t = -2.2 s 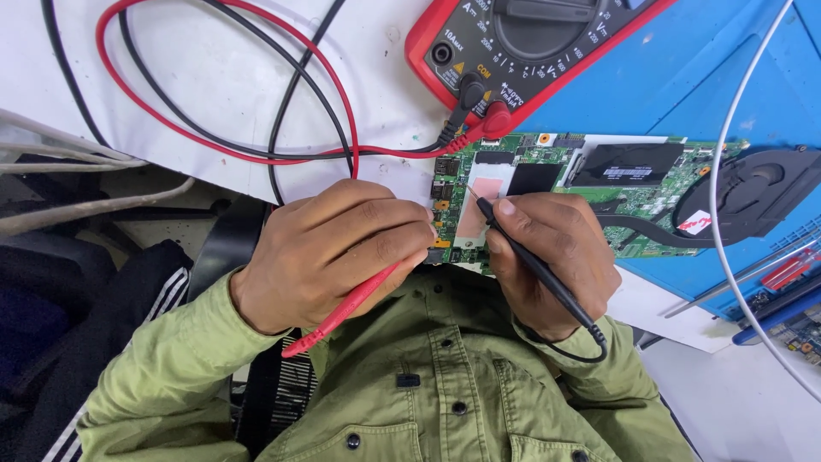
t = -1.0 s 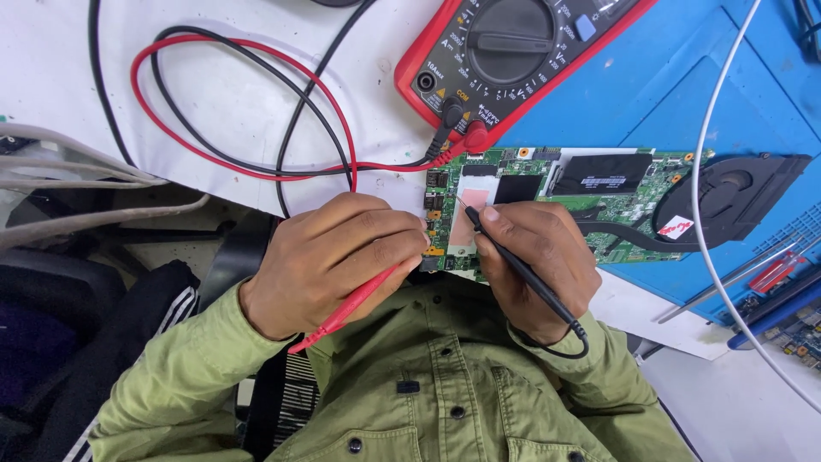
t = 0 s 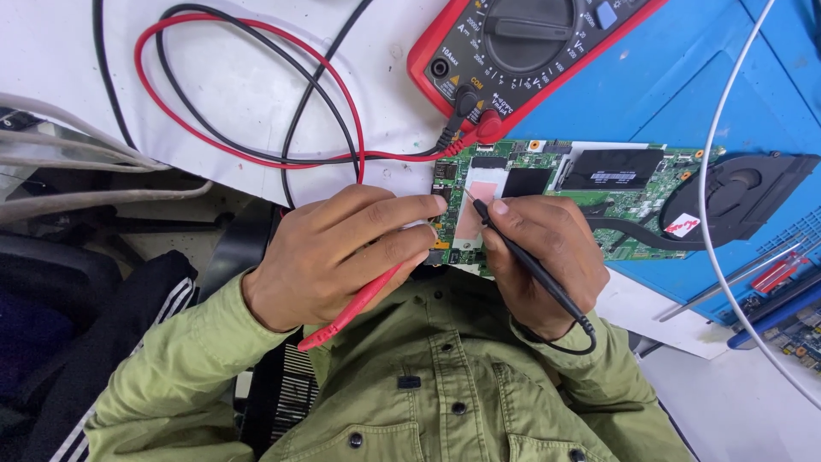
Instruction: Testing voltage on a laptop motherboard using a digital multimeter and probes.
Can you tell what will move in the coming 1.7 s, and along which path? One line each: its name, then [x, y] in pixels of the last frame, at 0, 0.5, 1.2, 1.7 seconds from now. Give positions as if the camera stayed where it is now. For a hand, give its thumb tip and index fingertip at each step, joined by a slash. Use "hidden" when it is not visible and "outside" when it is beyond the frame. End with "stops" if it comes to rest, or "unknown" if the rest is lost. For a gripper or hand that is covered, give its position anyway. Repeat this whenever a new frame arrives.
black multimeter probe: [531, 264] [526, 267] [526, 281] [552, 328]
left hand: [426, 238]/[427, 234] [431, 236]/[431, 230] [427, 250]/[433, 245] [426, 301]/[443, 286]
right hand: [491, 232]/[497, 216] [488, 235]/[493, 217] [483, 250]/[489, 230] [509, 311]/[509, 280]

